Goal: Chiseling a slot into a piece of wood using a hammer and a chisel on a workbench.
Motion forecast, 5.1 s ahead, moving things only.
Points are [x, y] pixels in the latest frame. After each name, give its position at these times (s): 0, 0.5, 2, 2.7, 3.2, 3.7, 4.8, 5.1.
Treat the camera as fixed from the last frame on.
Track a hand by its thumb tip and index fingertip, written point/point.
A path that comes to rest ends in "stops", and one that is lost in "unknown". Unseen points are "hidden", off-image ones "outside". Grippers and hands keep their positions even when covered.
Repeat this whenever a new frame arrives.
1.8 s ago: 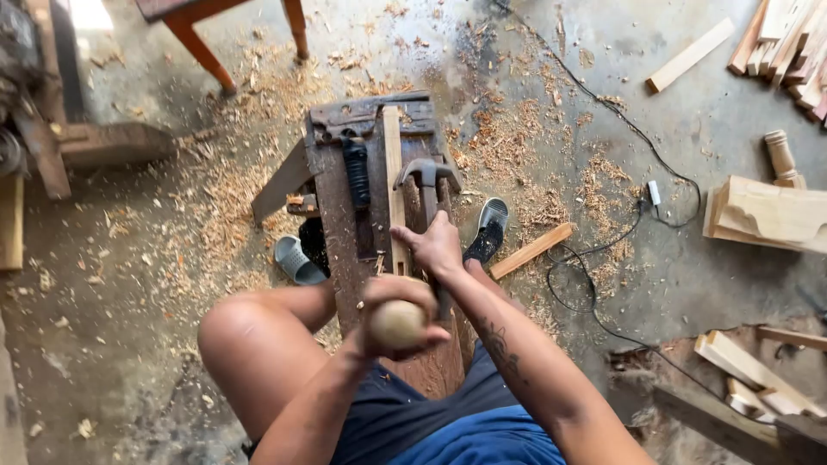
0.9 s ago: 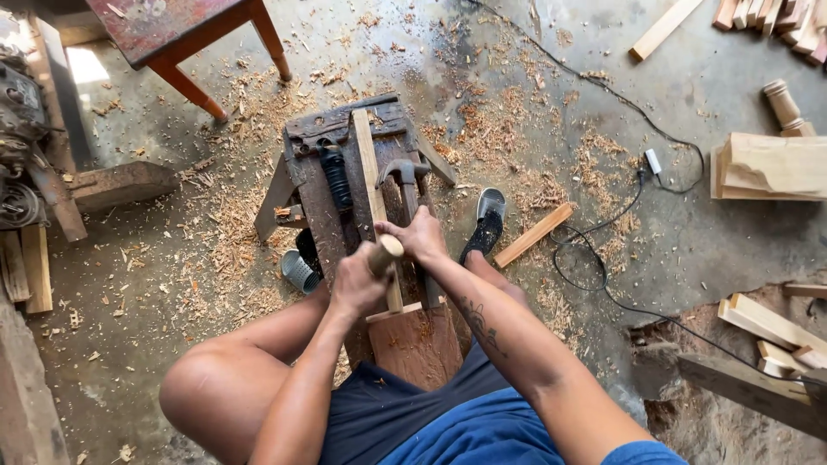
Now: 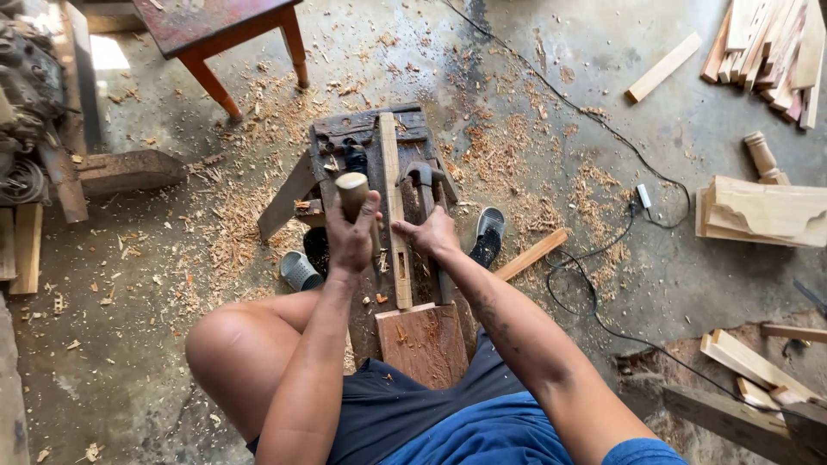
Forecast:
wooden-handled chisel: [355, 203] [518, 356] [492, 317] [485, 363] [372, 247] [394, 240] [371, 249] [369, 253]
claw hammer: [426, 203] [519, 312] [506, 321] [496, 311] [500, 337] [495, 333] stops
long pale wood strip with slot: [394, 209] [409, 211] [389, 193] [387, 203] stops
left hand: [370, 197]/[363, 192] [507, 391]/[560, 374] [415, 268]/[381, 263] [473, 369]/[517, 359] [409, 243]/[391, 233] [424, 255]/[406, 223] [400, 248]/[391, 235] [398, 251]/[392, 244]
right hand: [392, 223]/[428, 218] [520, 322]/[507, 320] [507, 292]/[492, 307] [474, 305]/[470, 297] [492, 299]/[486, 318] [488, 303]/[481, 323] [481, 300]/[475, 319] [481, 299]/[475, 319]

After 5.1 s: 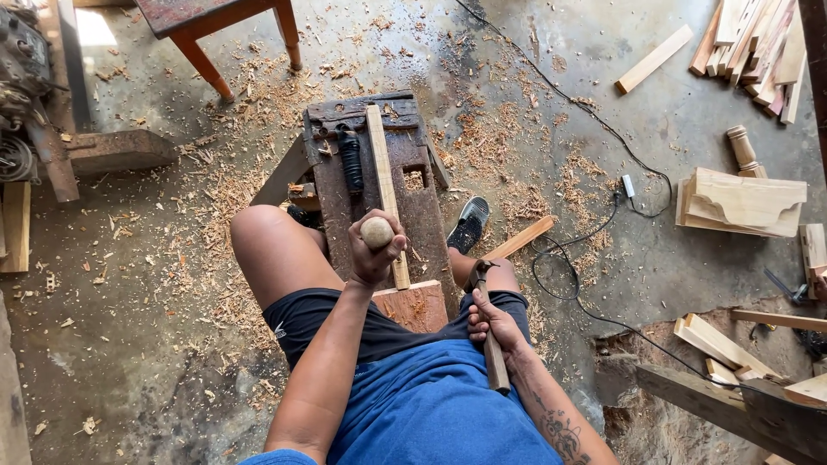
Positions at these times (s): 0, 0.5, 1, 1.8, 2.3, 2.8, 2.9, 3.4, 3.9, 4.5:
wooden-handled chisel: [377, 238] [366, 240] [363, 237] [393, 245] [372, 184] [387, 251] [384, 256] [409, 278] [372, 254] [353, 223]
claw hammer: [488, 320] [481, 234] [350, 264] [488, 292] [496, 329] [470, 327] [466, 319] [462, 313] [441, 280] [418, 229]
left hand: [404, 236]/[398, 231] [388, 237]/[387, 232] [387, 245]/[387, 231] [417, 241]/[407, 235] [390, 163]/[383, 163] [415, 249]/[407, 239] [410, 253]/[403, 246] [436, 273]/[425, 260] [396, 254]/[383, 238] [388, 234]/[375, 226]
right hand: [480, 291]/[474, 309] [477, 259]/[481, 254] [389, 290]/[394, 249] [478, 282]/[477, 278] [484, 303]/[486, 319] [454, 307]/[460, 320] [452, 299]/[457, 313] [446, 294]/[452, 306] [418, 277]/[437, 275] [412, 249]/[431, 223]

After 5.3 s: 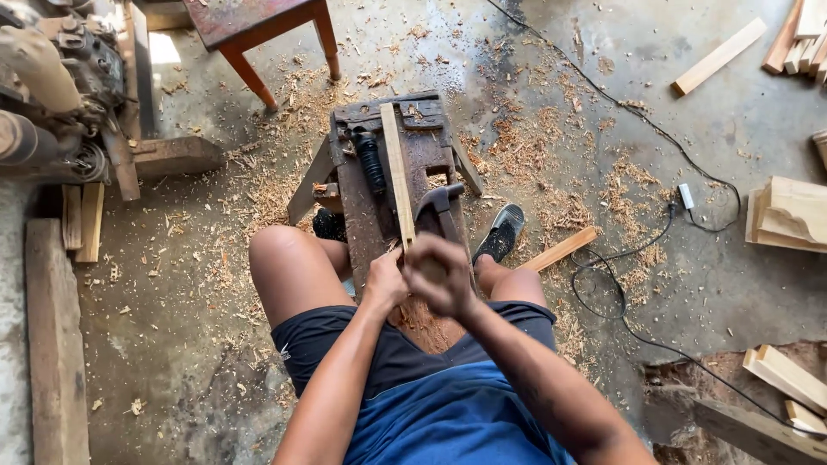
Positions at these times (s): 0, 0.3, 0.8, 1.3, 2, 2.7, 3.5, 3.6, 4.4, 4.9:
wooden-handled chisel: [432, 269] [428, 314] [463, 250] [460, 288] [464, 280] [475, 272] [379, 212] [382, 212] [413, 224] [412, 243]
claw hammer: [447, 225] [447, 225] [447, 225] [447, 225] [447, 225] [447, 225] [448, 233] [450, 233] [455, 229] [494, 222]
left hand: [414, 272]/[413, 249] [424, 278]/[412, 254] [422, 271]/[407, 253] [424, 271]/[401, 262] [421, 272]/[400, 265] [409, 228]/[388, 205] [414, 218]/[395, 203] [420, 222]/[398, 206] [438, 245]/[430, 226] [434, 256]/[427, 242]
right hand: [408, 271]/[414, 260] [421, 354]/[418, 339] [443, 292]/[441, 267] [457, 321]/[475, 282] [461, 314]/[478, 277] [470, 307]/[489, 272] [454, 275]/[477, 248] [454, 277]/[472, 259] [468, 268]/[476, 248] [492, 266]/[505, 259]

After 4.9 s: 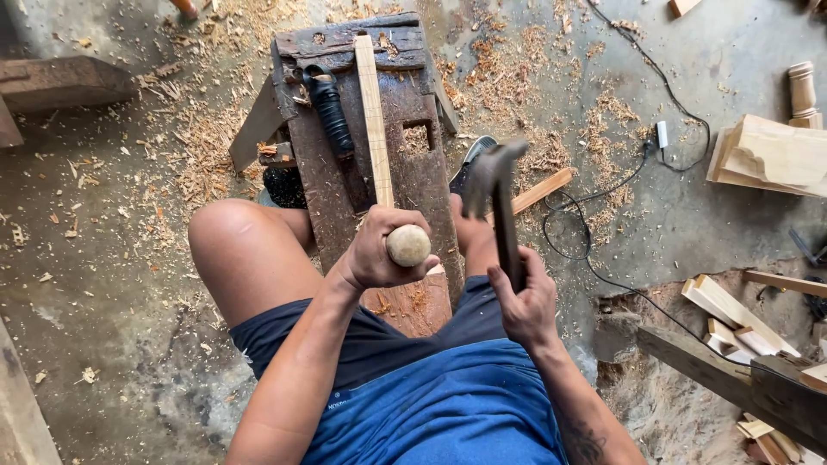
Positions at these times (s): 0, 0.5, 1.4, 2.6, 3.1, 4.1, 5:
wooden-handled chisel: [406, 245] [417, 249] [422, 209] [427, 289] [435, 299] [435, 294] [448, 287]
claw hammer: [503, 220] [493, 306] [486, 295] [491, 313] [504, 306] [509, 301] hidden
left hand: [432, 263]/[424, 245] [433, 271]/[429, 262] [431, 232]/[443, 195] [468, 304]/[445, 275] [473, 316]/[461, 307] [466, 314]/[460, 296] [478, 305]/[471, 283]
right hand: [493, 266]/[505, 253] [487, 349]/[498, 314] [477, 289]/[472, 307] [490, 343]/[500, 352] [502, 332]/[503, 343] [507, 328]/[513, 341] unknown

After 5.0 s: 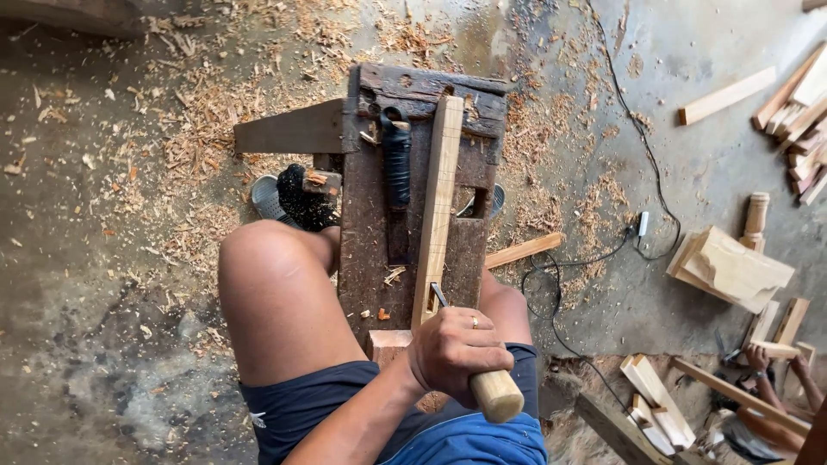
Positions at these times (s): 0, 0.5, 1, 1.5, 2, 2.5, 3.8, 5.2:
wooden-handled chisel: [476, 360] [490, 358] [480, 355] [460, 321] [450, 304] [449, 288] [438, 351] [455, 166]
claw hammer: hidden hidden [574, 391] [513, 341] [440, 333] [427, 317] outside [490, 385]
left hand: [502, 388]/[503, 366] [514, 385]/[518, 365] [503, 378]/[500, 364] [486, 327]/[484, 318] [473, 312]/[468, 302] [486, 289]/[473, 287] [459, 355]/[459, 357] [487, 180]/[474, 154]

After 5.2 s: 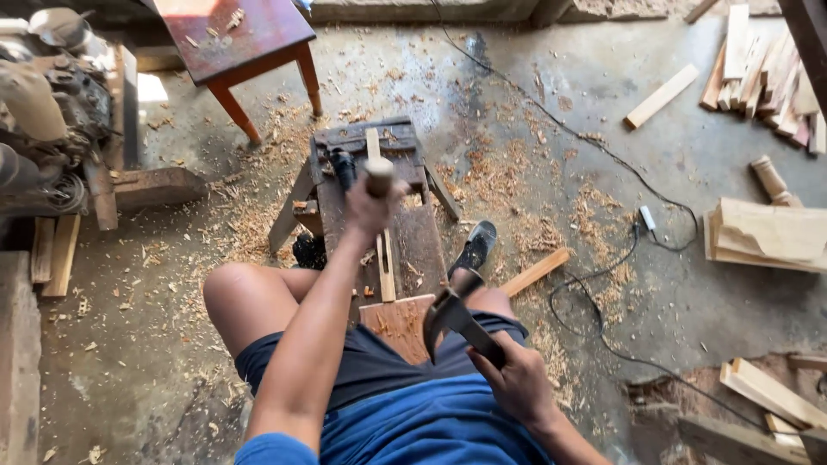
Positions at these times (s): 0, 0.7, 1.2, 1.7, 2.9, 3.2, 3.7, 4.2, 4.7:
wooden-handled chisel: [379, 187] [403, 333] [401, 323] [396, 311] [394, 223] [403, 233] [365, 215] [386, 227] [385, 240]
claw hammer: [473, 333] [489, 344] [467, 388] [445, 356] [480, 321] [480, 297] [479, 287] [464, 262] [432, 239]
left hand: [402, 186]/[389, 177] [434, 353]/[421, 332] [424, 329]/[416, 318] [424, 322]/[413, 313] [419, 216]/[409, 216] [435, 243]/[424, 236] [395, 209]/[387, 213] [414, 227]/[401, 226] [416, 242]/[407, 231]
right hand: [471, 353]/[488, 352] [485, 362]/[500, 361] [466, 381]/[483, 364] [458, 373]/[470, 351] [473, 340]/[492, 347] [471, 315]/[481, 321] [470, 311]/[478, 319] [456, 290]/[462, 292] [439, 273]/[462, 277]

